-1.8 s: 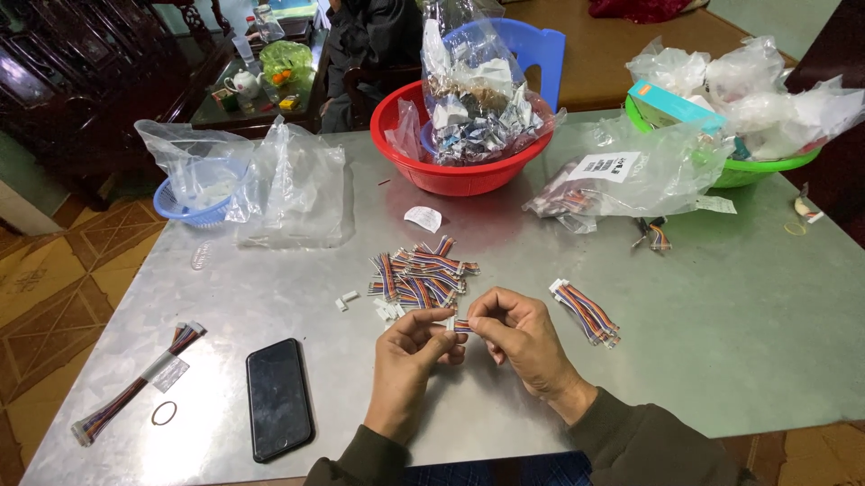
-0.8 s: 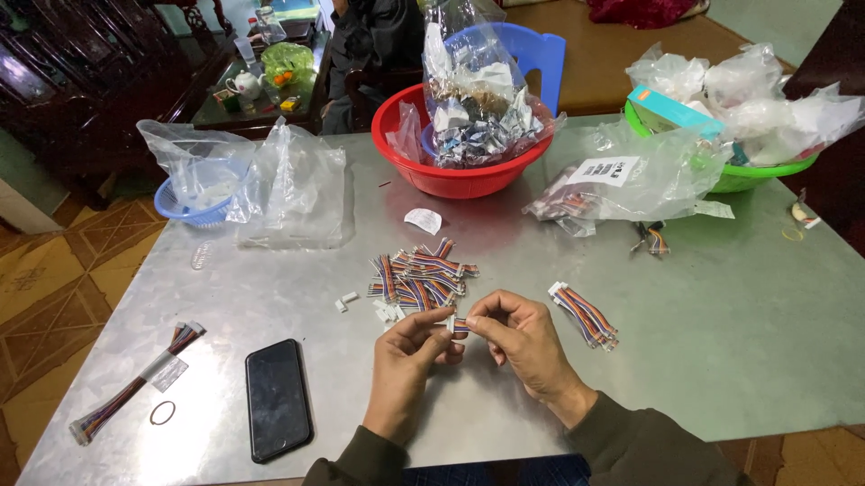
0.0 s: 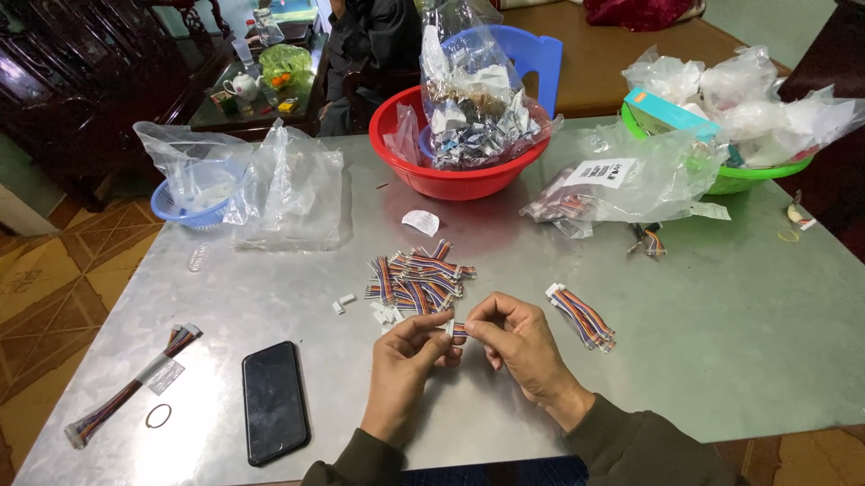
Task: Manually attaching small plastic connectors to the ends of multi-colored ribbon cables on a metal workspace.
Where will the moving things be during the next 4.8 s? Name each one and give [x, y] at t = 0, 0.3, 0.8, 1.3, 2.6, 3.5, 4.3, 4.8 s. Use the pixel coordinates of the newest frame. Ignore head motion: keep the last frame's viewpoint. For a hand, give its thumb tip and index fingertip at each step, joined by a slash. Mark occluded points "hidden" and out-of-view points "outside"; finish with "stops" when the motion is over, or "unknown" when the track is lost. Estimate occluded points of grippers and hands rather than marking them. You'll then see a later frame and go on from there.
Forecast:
multi-colored ribbon cable: [459, 331] [458, 331] [458, 331] [457, 328] [566, 302] [563, 326] stops
small white plastic connector: [449, 327] [449, 327] [447, 327] [446, 323] [541, 298] stops
multi-colored ribbon cable: hidden hidden hidden hidden hidden [451, 286] [464, 301] [465, 309]
left hand: [449, 336]/[452, 316] [449, 336]/[452, 316] [445, 334]/[449, 313] [449, 332]/[444, 305] [396, 316]/[390, 299] [418, 319]/[409, 307] [459, 336]/[463, 348] [466, 339]/[469, 355]
right hand: [466, 323]/[470, 333] [465, 325]/[467, 333] [465, 332]/[467, 342] [463, 329]/[468, 341] [554, 303]/[561, 299] [465, 300]/[452, 281] [457, 324]/[455, 324] [455, 330]/[463, 337]

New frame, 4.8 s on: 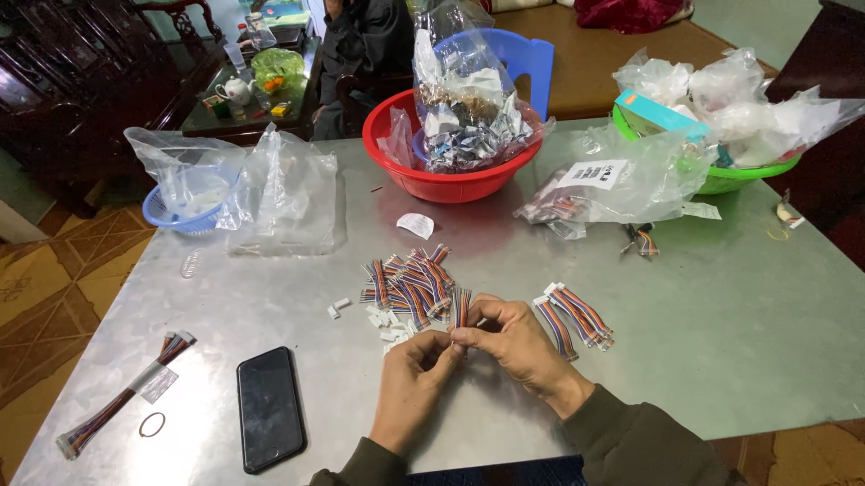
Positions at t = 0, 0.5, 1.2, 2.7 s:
multi-colored ribbon cable: [459, 312] [459, 311] [470, 329] [440, 319]
left hand: [462, 342]/[464, 358] [459, 344]/[463, 359] [472, 356]/[470, 369] [447, 337]/[442, 343]
right hand: [450, 333]/[458, 340] [450, 331]/[453, 336] [461, 318]/[483, 332] [447, 331]/[447, 328]

